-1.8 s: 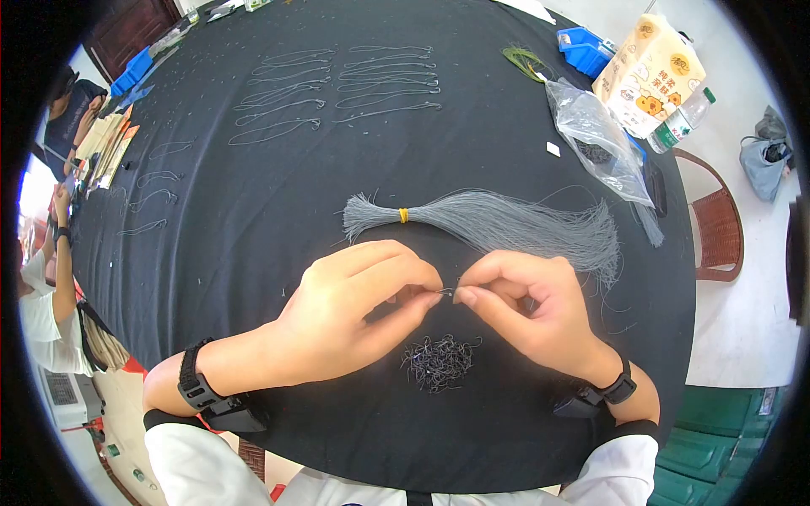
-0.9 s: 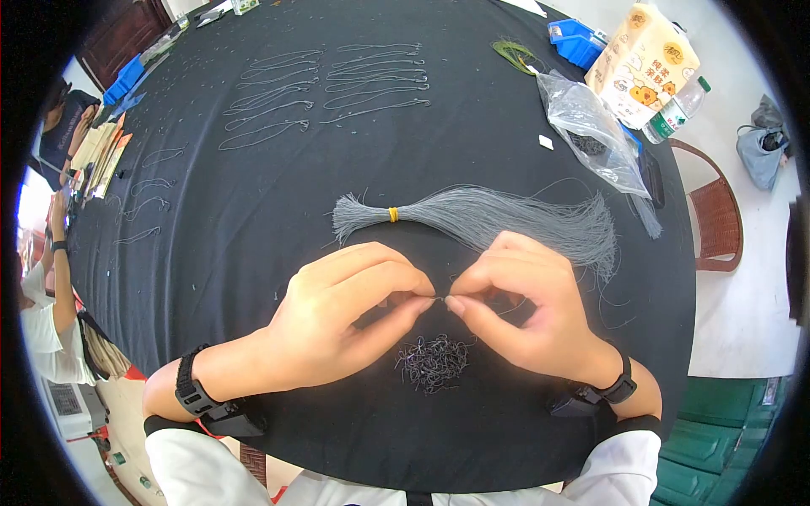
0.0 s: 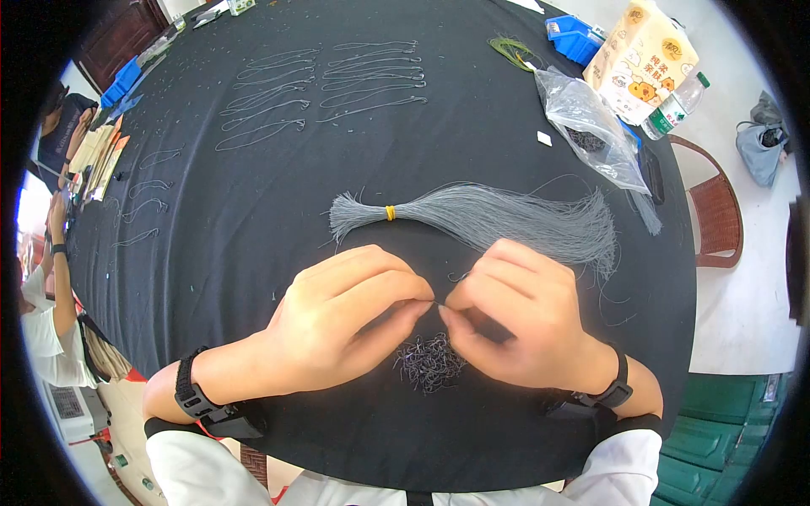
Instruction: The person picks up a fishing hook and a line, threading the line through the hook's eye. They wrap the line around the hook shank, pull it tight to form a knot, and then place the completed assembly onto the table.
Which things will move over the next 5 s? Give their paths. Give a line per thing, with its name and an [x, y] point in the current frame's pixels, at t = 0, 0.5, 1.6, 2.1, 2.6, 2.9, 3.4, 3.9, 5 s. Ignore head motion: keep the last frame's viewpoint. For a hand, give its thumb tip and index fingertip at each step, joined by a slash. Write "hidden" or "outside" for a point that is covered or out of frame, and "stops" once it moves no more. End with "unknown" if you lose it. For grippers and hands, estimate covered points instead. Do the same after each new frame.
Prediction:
thin gray fishing line: [442, 304] [435, 305] [436, 307] [482, 329] [470, 338] [469, 341] [481, 340] [473, 339] [473, 341]
small dark fishing hook: [435, 302] [433, 305] [433, 306] [444, 326] [441, 328] [440, 324] [437, 316] [436, 317] [436, 299]
small dark fishing hook: [456, 277] [456, 277] [456, 277] [456, 277] [438, 278] [451, 277] [431, 283] hidden [422, 293]
left hand: [409, 304]/[424, 292] [410, 307]/[423, 298] [410, 308]/[421, 299] [421, 328]/[433, 321] [414, 331]/[428, 321] [415, 327]/[426, 319] [411, 321]/[422, 312] [413, 322]/[423, 313] [415, 308]/[432, 297]
right hand: [457, 311]/[469, 308] [444, 312]/[447, 315] [450, 302]/[447, 307] [472, 258]/[466, 249] [452, 276]/[452, 263] [472, 272]/[478, 264] [450, 281]/[441, 275] [464, 293]/[441, 291] [467, 285]/[452, 255]

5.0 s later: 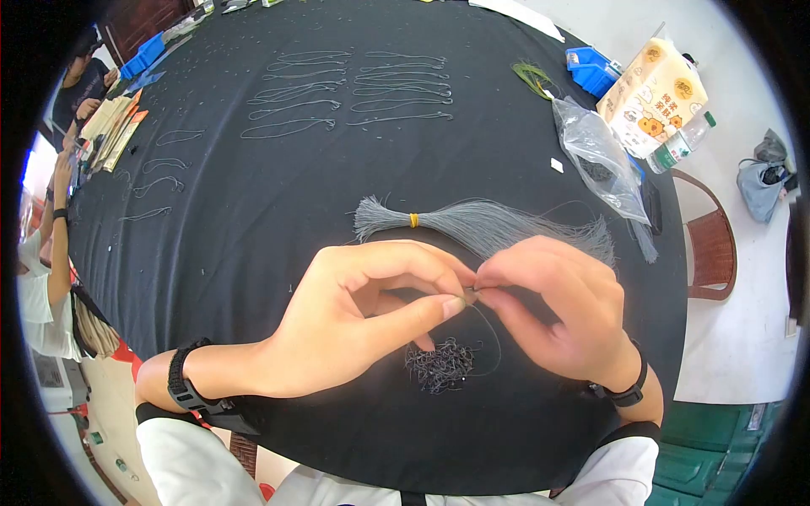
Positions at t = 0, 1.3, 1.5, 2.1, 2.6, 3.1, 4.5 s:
thin gray fishing line: [497, 339] [456, 301] [457, 300] [497, 341] [470, 296] [448, 313] [473, 334]
left hand: [449, 306]/[464, 298] [442, 306]/[446, 298] [443, 305]/[445, 299] [447, 303]/[450, 299] [444, 308]/[447, 300] [449, 298]/[452, 290] [432, 314]/[452, 302]
right hand: [492, 290]/[489, 261] [474, 318]/[472, 287] [472, 317]/[472, 292] [483, 298]/[480, 276] [489, 299]/[475, 298] [461, 319]/[442, 330] [486, 309]/[483, 302]

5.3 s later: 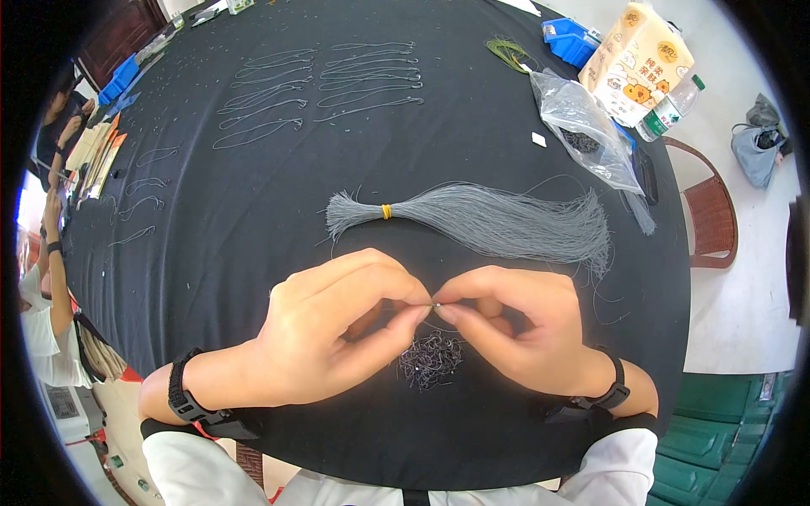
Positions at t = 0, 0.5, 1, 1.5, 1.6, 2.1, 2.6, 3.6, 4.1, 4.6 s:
small dark fishing hook: [434, 305] [433, 303] [431, 300] [432, 303] [432, 303] [431, 302] [427, 301] [431, 312] [435, 324] [434, 314]
left hand: [405, 313]/[418, 299] [407, 310]/[416, 298] [402, 310]/[411, 298] [401, 314]/[410, 303] [402, 315]/[410, 303] [400, 313]/[409, 302] [397, 310]/[402, 301] [404, 322]/[417, 304] [409, 330]/[422, 317] [401, 321]/[413, 308]
right hand: [446, 315]/[445, 300] [448, 312]/[452, 303] [450, 316]/[450, 297] [450, 312]/[454, 303] [450, 312]/[454, 303] [456, 311]/[456, 294] [454, 322]/[463, 317] [447, 330]/[453, 321] [453, 316]/[459, 306] [456, 320]/[461, 307]

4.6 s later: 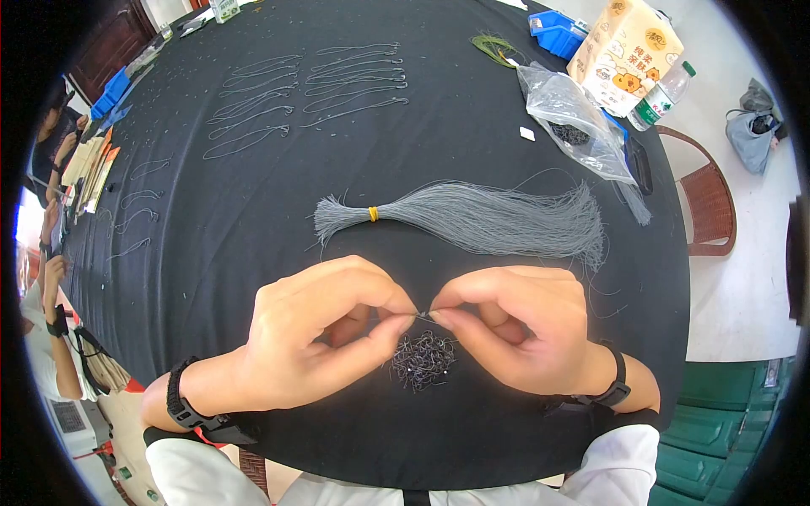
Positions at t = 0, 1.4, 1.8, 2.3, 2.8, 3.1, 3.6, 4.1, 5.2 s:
thin gray fishing line: [432, 321] [427, 324] [426, 328] [431, 319] [427, 324] [420, 331] [402, 320] [436, 325] [413, 327]
small dark fishing hook: [420, 315] [420, 318] [418, 314] [426, 324] [428, 333] [423, 335] [411, 300] [420, 316] [419, 314]
left hand: [388, 323]/[398, 309] [392, 329]/[400, 313] [388, 321]/[399, 306] [399, 331]/[409, 321] [399, 339]/[406, 326] [393, 338]/[402, 327] [382, 308]/[390, 293] [390, 318]/[402, 309] [392, 320]/[400, 308]
right hand: [443, 319]/[446, 307] [436, 325]/[435, 310] [442, 338]/[447, 330] [450, 320]/[451, 309] [440, 322]/[441, 310] [422, 327]/[405, 326] [411, 350]/[399, 343] [451, 317]/[448, 304] [429, 351]/[429, 339]

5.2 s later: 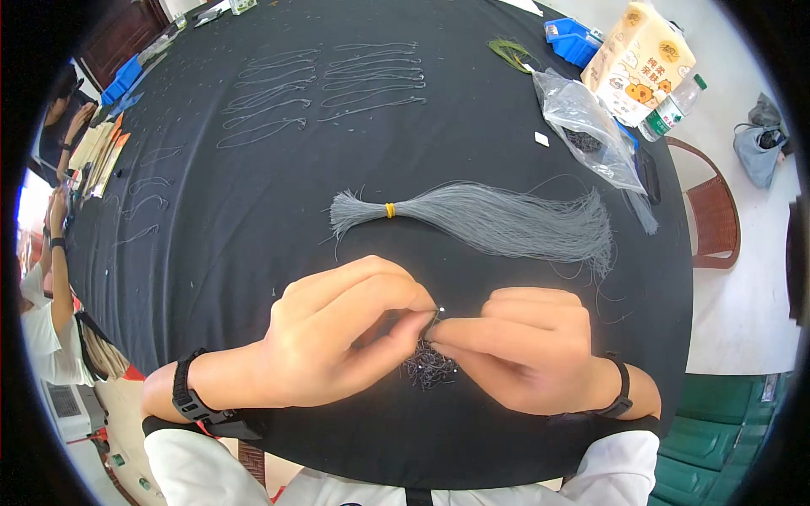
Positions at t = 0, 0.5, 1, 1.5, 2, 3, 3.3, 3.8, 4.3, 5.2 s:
thin gray fishing line: [432, 323] [448, 311] [443, 324] [427, 325] [442, 324] [432, 336] [454, 312] [448, 316] [443, 343] [452, 334]
small dark fishing hook: [438, 310] [444, 327] [447, 332] [435, 314] [441, 314] [441, 309] [452, 335] [451, 330] stops
left hand: [410, 315]/[421, 303] [415, 327]/[430, 319] [416, 334]/[431, 327] [404, 315]/[416, 302] [413, 314]/[422, 304] [411, 313]/[426, 303] [421, 335]/[435, 326] [418, 329]/[434, 321] [412, 322]/[431, 316] [415, 330]/[431, 323]
right hand: [446, 348]/[448, 335] [463, 302]/[461, 289] [447, 319]/[440, 307] [434, 342]/[413, 336] [460, 338]/[457, 321] [437, 368]/[440, 360] [472, 290]/[470, 281] [455, 300]/[447, 290] [457, 370]/[452, 357] [470, 346]/[469, 331]

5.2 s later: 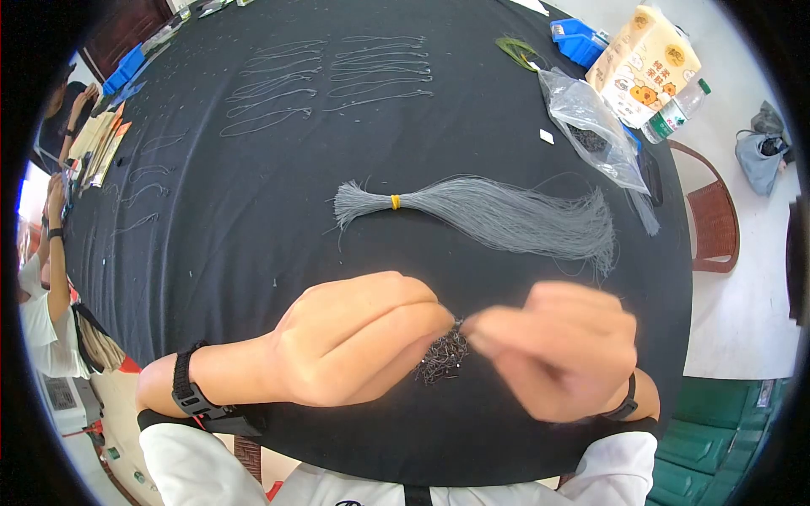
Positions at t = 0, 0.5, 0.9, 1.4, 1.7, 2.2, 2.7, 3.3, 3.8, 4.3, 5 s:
thin gray fishing line: [461, 325] [470, 303] [446, 325] [464, 321] [459, 310] [458, 319] [451, 302] [467, 294] [447, 307] [461, 301] [518, 276]
small dark fishing hook: [456, 321] [466, 330] [452, 320] [456, 316] [458, 331] [455, 325] [447, 303] [451, 294] [446, 305] [444, 304] [421, 282]
left hand: [422, 322]/[440, 314] [435, 336]/[446, 321] [412, 315]/[435, 305] [419, 316]/[439, 310] [428, 325]/[439, 320] [424, 320]/[441, 313] [415, 299]/[432, 291] [418, 294]/[434, 277] [428, 320]/[431, 297] [423, 310]/[432, 297] [408, 283]/[404, 280]
right hand: [479, 338]/[480, 321] [485, 284]/[483, 271] [441, 337]/[423, 327] [485, 321]/[480, 306] [470, 290]/[461, 278] [441, 306]/[421, 301] [456, 312]/[454, 299] [483, 302]/[464, 293] [456, 313]/[454, 301] [495, 301]/[496, 293] [632, 269]/[635, 266]

